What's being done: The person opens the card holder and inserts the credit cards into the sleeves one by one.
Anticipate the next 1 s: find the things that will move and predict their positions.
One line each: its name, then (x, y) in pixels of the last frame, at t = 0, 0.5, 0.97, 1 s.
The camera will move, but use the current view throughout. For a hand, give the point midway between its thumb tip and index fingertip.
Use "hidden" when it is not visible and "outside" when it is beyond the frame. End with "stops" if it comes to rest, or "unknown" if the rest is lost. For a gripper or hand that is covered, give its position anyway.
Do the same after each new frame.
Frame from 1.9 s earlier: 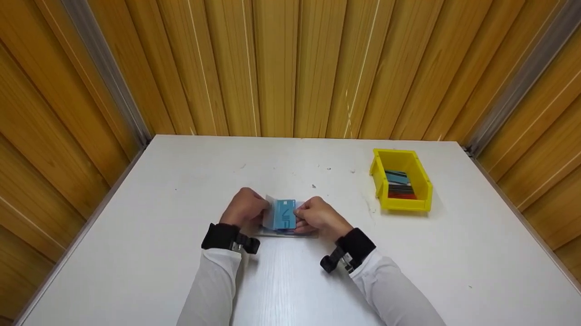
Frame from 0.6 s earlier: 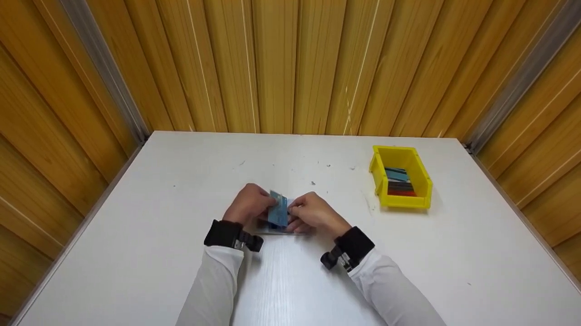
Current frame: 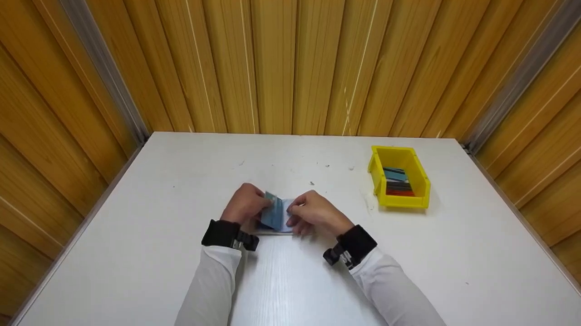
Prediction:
left hand: (274, 207) (265, 208) (262, 202) (262, 201)
right hand: (293, 218) (298, 215) (305, 203) (306, 202)

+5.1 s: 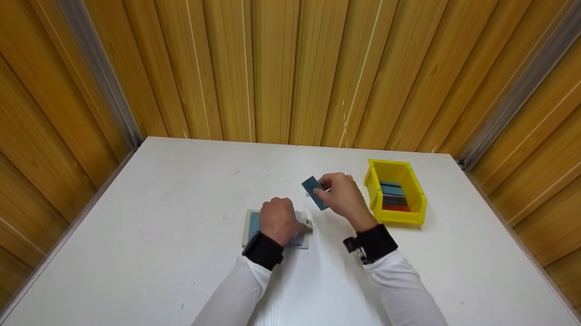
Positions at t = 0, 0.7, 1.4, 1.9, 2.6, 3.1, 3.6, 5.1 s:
teal credit card: (315, 193) (315, 197) (309, 201) (299, 208) (288, 220) (281, 223) (277, 224) (271, 223)
left hand: (302, 227) (302, 224) (279, 211) (267, 210) (259, 216) (261, 217) (267, 217) (273, 217)
right hand: (320, 192) (318, 196) (313, 197) (311, 200) (301, 211) (294, 214) (291, 217) (287, 219)

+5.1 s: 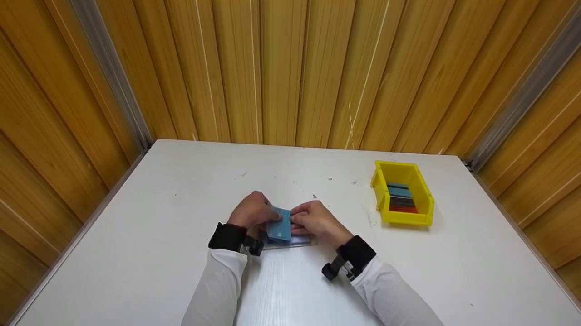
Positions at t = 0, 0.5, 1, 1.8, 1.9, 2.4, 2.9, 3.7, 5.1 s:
card holder with clear sleeves: (285, 242) (285, 243) (284, 240) (287, 241) (287, 240) (288, 239) (286, 229) stops
left hand: (281, 218) (281, 218) (281, 216) (280, 215) (280, 215) (284, 220) (276, 218) (268, 225) (279, 196)
right hand: (295, 220) (293, 221) (295, 217) (302, 215) (302, 216) (300, 216) (300, 212) (311, 218) (330, 188)

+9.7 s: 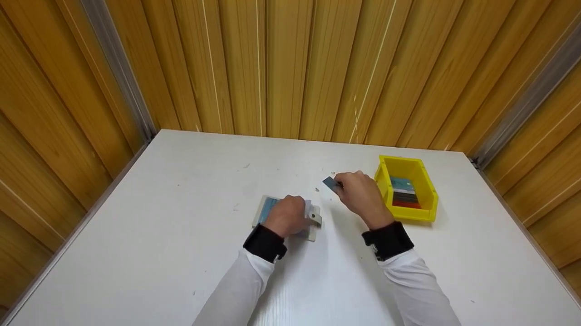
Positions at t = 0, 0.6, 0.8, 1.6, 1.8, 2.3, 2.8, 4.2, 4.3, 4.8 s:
card holder with clear sleeves: (287, 218) (292, 221) (292, 222) (290, 222) (290, 222) (287, 226) (285, 230) stops
teal credit card: (331, 184) (330, 183) (329, 185) (311, 194) (304, 199) (299, 210) (294, 215) (292, 216) (291, 215) (284, 215)
left hand: (312, 224) (302, 209) (298, 207) (275, 207) (271, 209) (268, 211) stops
right hand: (338, 190) (337, 190) (335, 191) (319, 190) (316, 195) (314, 204) (309, 210) (304, 209) stops

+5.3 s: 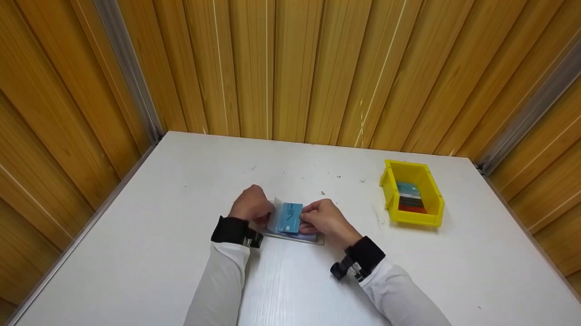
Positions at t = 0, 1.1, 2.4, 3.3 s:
card holder with clear sleeves: (291, 235) (291, 234) (290, 234) (289, 223)
teal credit card: (290, 217) (286, 217) (282, 214) (275, 220)

